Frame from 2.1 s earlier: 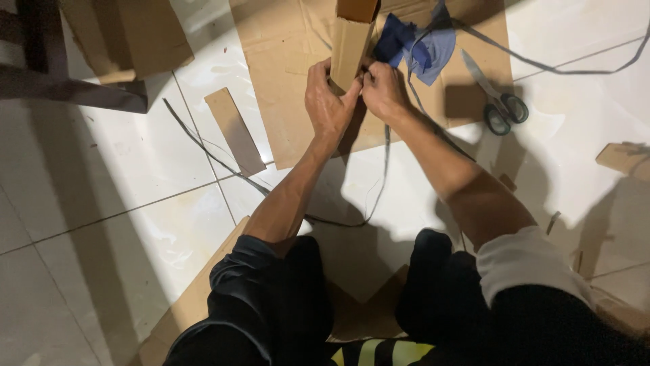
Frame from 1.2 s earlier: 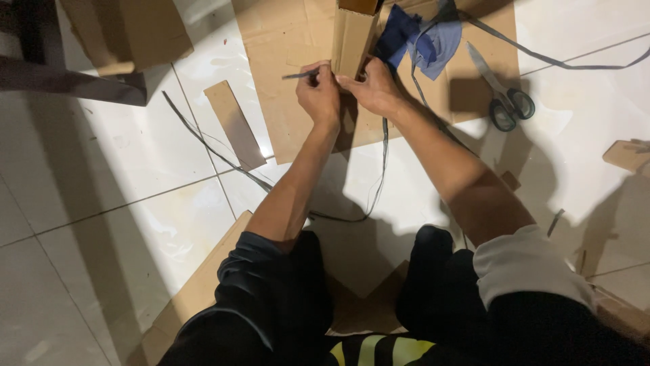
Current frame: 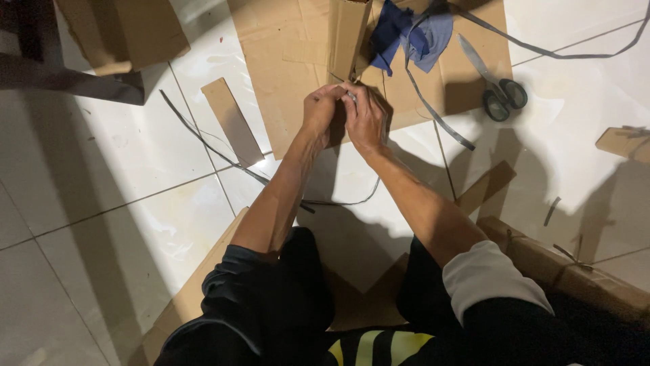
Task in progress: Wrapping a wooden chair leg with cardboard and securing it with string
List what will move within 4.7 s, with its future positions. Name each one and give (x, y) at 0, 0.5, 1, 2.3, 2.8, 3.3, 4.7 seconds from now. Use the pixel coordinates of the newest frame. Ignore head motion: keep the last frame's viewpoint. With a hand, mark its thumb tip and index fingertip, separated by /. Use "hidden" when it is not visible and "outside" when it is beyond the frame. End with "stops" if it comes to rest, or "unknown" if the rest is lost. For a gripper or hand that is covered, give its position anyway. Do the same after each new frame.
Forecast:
gray plastic string: (320, 203) (321, 205) (323, 195) (331, 208) (334, 199) (338, 191) (340, 187)
left hand: (348, 89)/(350, 89) (347, 81)/(345, 91) (344, 83)/(343, 91) (344, 93)/(340, 87) (324, 86)/(327, 93) (325, 84)/(312, 102) (348, 78)/(346, 79)
right hand: (343, 93)/(343, 86) (351, 93)/(347, 96) (357, 82)/(358, 86) (343, 83)/(347, 80) (365, 77)/(368, 74) (369, 66)/(372, 63) (355, 85)/(351, 86)

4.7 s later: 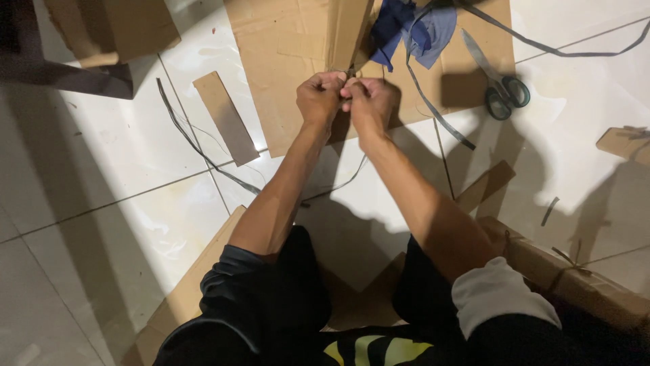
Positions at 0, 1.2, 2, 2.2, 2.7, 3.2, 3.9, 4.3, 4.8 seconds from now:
gray plastic string: (335, 188) (336, 168) (341, 152) (340, 153) (344, 152) (343, 156) (346, 153) (346, 154) (349, 138)
left hand: (344, 76)/(342, 77) (347, 77)/(342, 77) (341, 77)/(342, 76) (342, 76)/(341, 76) (342, 82)/(340, 83) (340, 82)/(338, 79) (336, 80)/(338, 80) (345, 82)/(340, 83) (326, 76)/(329, 81)
right hand: (351, 83)/(347, 85) (351, 77)/(356, 75) (351, 73)/(347, 75) (351, 74)/(348, 76) (352, 79)/(346, 77) (345, 81)/(348, 78) (349, 82)/(344, 78) (347, 78)/(349, 85) (363, 73)/(360, 70)

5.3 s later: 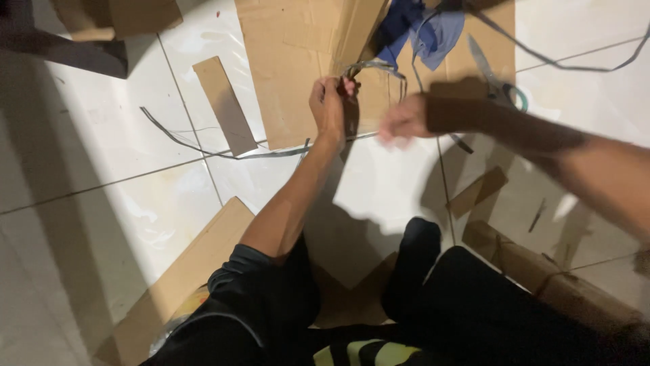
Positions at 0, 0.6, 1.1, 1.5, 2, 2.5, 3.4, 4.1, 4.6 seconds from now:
scissors with black and teal handles: (496, 83) (491, 95) (454, 90) (391, 137) (361, 101) (367, 121) (380, 143) stops
gray plastic string: (355, 136) (333, 166) (276, 158) (274, 160) (277, 160) (299, 155) (312, 165) (351, 123) (363, 141)
left hand: (342, 73)/(346, 75) (338, 86)/(351, 92) (308, 86)/(310, 99) (304, 90)/(308, 103) (305, 94)/(308, 107) (298, 74)/(305, 76) (340, 113)/(342, 114) outside (330, 28)/(328, 39)
right hand: (401, 118)/(401, 119) (482, 113)/(504, 102) (442, 110)/(454, 111) (390, 147)/(398, 158) (362, 117)/(368, 120) (383, 134)/(385, 122) (356, 120)/(349, 123) (394, 9)/(397, 11) (397, 36)/(392, 28)

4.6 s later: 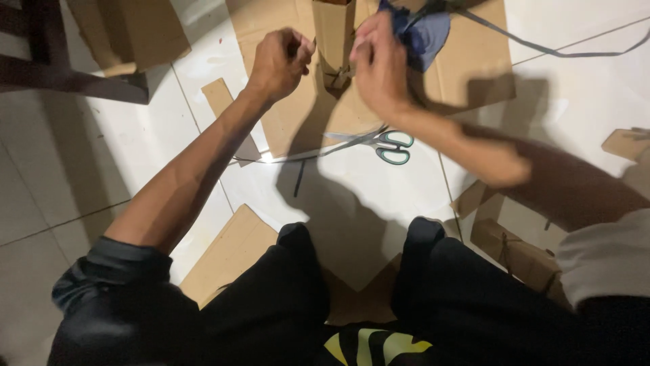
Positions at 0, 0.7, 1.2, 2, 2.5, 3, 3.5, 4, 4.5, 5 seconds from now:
gray plastic string: (350, 142) (336, 139) (333, 125) (348, 119) (353, 108) (346, 100) (348, 104) (306, 115) (325, 131) (315, 48)
left hand: (311, 41)/(311, 51) (310, 52)/(310, 58) (311, 66)/(307, 75) (333, 54)/(330, 66) (340, 49)/(337, 55) (338, 48)/(340, 61) (338, 58)/(338, 54) (343, 61)/(330, 64) (330, 55)/(326, 72) (301, 60)/(293, 50)
right hand: (368, 42)/(362, 35) (328, 60)/(325, 47) (329, 59)/(321, 56) (351, 60)/(352, 67) (351, 56)/(354, 62) (339, 48)/(338, 54) (343, 55)/(349, 51) (355, 41)/(353, 47) (367, 19)/(371, 29) (375, 9)/(378, 21)

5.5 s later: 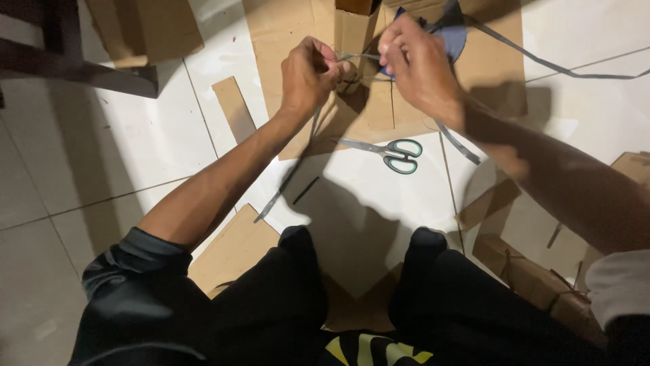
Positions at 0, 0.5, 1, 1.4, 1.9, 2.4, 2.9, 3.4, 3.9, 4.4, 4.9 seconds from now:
gray plastic string: (317, 117) (347, 124) (352, 113) (358, 121) (380, 44) (375, 40) (374, 37) (381, 38) (389, 49) (379, 58) (394, 49)
left hand: (341, 65)/(332, 62) (346, 67)/(341, 80) (358, 56)/(360, 73) (363, 63)/(357, 74) (360, 65)/(352, 72) (352, 67)/(357, 68) (355, 62)/(358, 59) (350, 61)/(355, 70) (349, 59)/(344, 61) (332, 60)/(341, 60) (334, 59)/(336, 61)
right hand: (386, 43)/(385, 49) (374, 51)/(378, 55) (362, 84)/(356, 87) (367, 77)/(364, 75) (366, 58)/(369, 61) (361, 77)/(359, 59) (364, 59)/(360, 59) (366, 60)/(365, 63) (389, 62)/(388, 71) (403, 60)/(395, 75) (403, 102)/(409, 99)

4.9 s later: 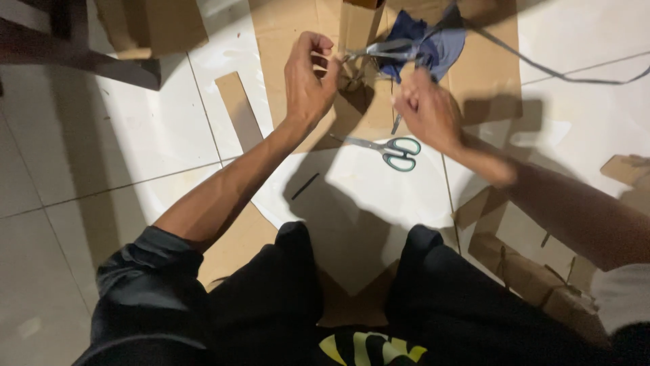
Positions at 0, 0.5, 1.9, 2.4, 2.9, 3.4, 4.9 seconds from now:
scissors with black and teal handles: (384, 148) (382, 147) (366, 112) (370, 121) (358, 117) (362, 120) (366, 120)
gray plastic string: (391, 47) (401, 65) (287, 101) (270, 107) (263, 130) (272, 143) hidden
left hand: (332, 55)/(335, 56) (365, 67)/(366, 56) (274, 112)/(281, 111) (260, 111)/(265, 114) (258, 135)/(262, 131) (293, 127)/(297, 125) unknown
right hand: (398, 100)/(405, 97) (400, 156)/(409, 141) (376, 136)/(362, 121) (381, 149)/(365, 128) (372, 139)/(369, 116) (369, 145)/(367, 125) (378, 123)/(379, 119)

